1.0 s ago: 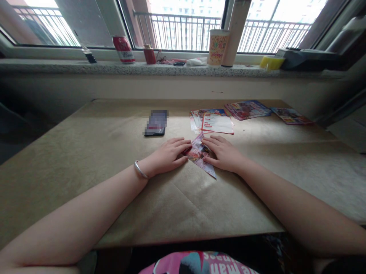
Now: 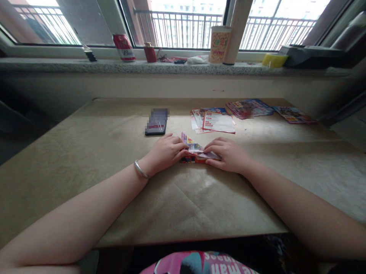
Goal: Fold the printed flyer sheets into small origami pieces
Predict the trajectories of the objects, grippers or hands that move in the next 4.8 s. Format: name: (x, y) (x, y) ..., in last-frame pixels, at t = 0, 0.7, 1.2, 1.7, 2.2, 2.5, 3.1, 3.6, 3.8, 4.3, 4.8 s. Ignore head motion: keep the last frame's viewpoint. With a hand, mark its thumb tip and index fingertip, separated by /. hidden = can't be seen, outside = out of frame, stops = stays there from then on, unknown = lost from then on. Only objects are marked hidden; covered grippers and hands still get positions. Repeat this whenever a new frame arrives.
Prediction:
printed flyer origami sheet: (196, 151) (199, 144) (203, 143) (201, 146) (200, 149) (201, 154) (198, 149) stops
left hand: (189, 152)/(189, 150) (186, 150)/(191, 138) (189, 158)/(198, 155) (188, 161)/(192, 156) (191, 166)/(199, 150) (193, 165)/(199, 154) (187, 157)/(197, 153) (188, 158)/(197, 159) (188, 155)/(195, 157) (188, 152)/(199, 145) (197, 159)/(202, 150)
right hand: (207, 162)/(204, 155) (211, 149)/(207, 145) (217, 144)/(215, 127) (214, 153)/(207, 153) (207, 161)/(200, 154) (207, 163)/(201, 158) (208, 170)/(200, 157) (210, 160)/(204, 164) (208, 159)/(204, 163) (206, 150)/(204, 146) (207, 150)/(201, 147)

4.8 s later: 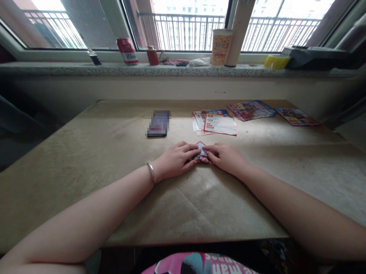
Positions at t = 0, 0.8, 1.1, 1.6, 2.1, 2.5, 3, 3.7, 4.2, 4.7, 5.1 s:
printed flyer origami sheet: (201, 153) (202, 152) (204, 152) (203, 152) (202, 153) (199, 153) (198, 153) (200, 152) (202, 145) stops
left hand: (198, 162)/(203, 153) (200, 164)/(202, 148) (203, 163)/(203, 145) (202, 163)/(202, 144) (201, 163)/(201, 144) (200, 164)/(201, 145) (200, 165)/(202, 145) (199, 164)/(202, 145) (200, 154)/(201, 152) (198, 155)/(201, 155) (197, 155)/(201, 155)
right hand: (208, 152)/(203, 149) (204, 156)/(202, 148) (203, 157)/(203, 146) (202, 156)/(202, 145) (201, 156)/(201, 145) (203, 160)/(201, 154) (204, 164)/(198, 159) (203, 164)/(199, 162) (205, 156)/(200, 154) stops

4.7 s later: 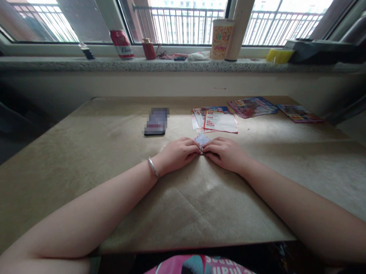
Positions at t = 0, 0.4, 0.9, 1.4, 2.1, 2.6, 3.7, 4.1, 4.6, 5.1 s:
right hand: (206, 155)/(202, 153) (207, 155)/(202, 154) (208, 155)/(203, 157) (209, 155)/(203, 156) (208, 151)/(203, 153) (211, 152)/(204, 155) (231, 152)/(226, 155) (238, 149)/(232, 155) (218, 149)/(209, 149) (213, 153)/(208, 154)

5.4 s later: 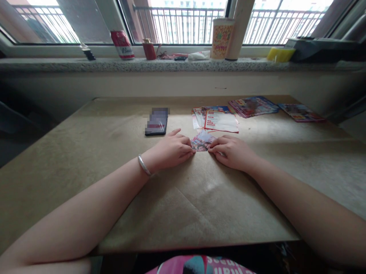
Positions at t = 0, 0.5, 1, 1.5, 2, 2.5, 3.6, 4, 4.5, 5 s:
printed flyer origami sheet: (203, 142) (201, 143) (200, 143) (203, 143) (205, 145) (204, 144) (203, 142) (197, 146) (196, 149) (202, 148)
left hand: (193, 154)/(194, 155) (177, 154)/(179, 157) (179, 146)/(175, 150) (199, 154)/(202, 148) (199, 153)/(196, 153) (195, 151)/(197, 135) (195, 145)/(202, 131) (189, 139)/(192, 125) (185, 139)/(189, 126) (197, 143)/(202, 141)
right hand: (214, 153)/(208, 154) (215, 153)/(209, 155) (214, 152)/(209, 154) (210, 151)/(205, 147) (209, 153)/(207, 141) (211, 150)/(208, 131) (215, 148)/(213, 152) (212, 160)/(205, 162) (209, 165)/(201, 167) (210, 147)/(213, 150)

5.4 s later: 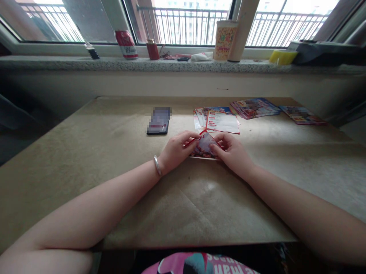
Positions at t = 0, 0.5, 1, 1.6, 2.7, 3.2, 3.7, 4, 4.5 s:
printed flyer origami sheet: (205, 147) (206, 147) (196, 146) (197, 145) (202, 148) (199, 140) (201, 143) stops
left hand: (198, 143)/(201, 139) (199, 143)/(201, 136) (195, 137)/(195, 137) (197, 137)/(195, 139) (198, 140)/(198, 141) (190, 134)/(190, 135) (193, 141)/(195, 141) (191, 145)/(197, 134) (193, 145)/(198, 147)
right hand: (209, 146)/(213, 144) (209, 143)/(213, 145) (196, 140)/(202, 142) (199, 141)/(201, 143) (204, 136)/(205, 139) (205, 135)/(207, 135) (209, 138)/(211, 141) (209, 140)/(211, 143) (209, 142)/(210, 141)

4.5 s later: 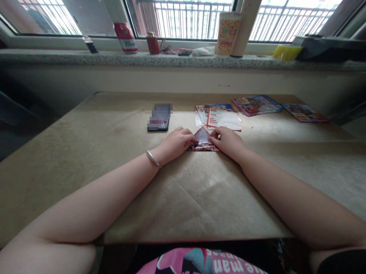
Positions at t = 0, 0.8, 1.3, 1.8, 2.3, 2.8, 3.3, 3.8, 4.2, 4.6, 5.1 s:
printed flyer origami sheet: (202, 141) (202, 142) (202, 145) (204, 141) (205, 143) (204, 142) (201, 134) (200, 136) (197, 134) (197, 133) (201, 138)
left hand: (193, 142)/(198, 143) (192, 141)/(198, 143) (194, 142)/(198, 133) (199, 142)/(195, 129) (193, 140)/(196, 126) (197, 135)/(199, 139) (193, 130)/(196, 132) (194, 132)/(196, 131) (193, 127)/(192, 134) (192, 128)/(194, 130) (198, 133)/(198, 137)
right hand: (210, 139)/(211, 138) (209, 138)/(204, 134) (205, 140)/(205, 136) (209, 132)/(209, 133) (208, 133)/(211, 126) (206, 132)/(207, 130) (208, 133)/(209, 133) (207, 133)/(205, 131) (206, 135)/(207, 136) (204, 137)/(205, 136) (204, 134)/(202, 135)

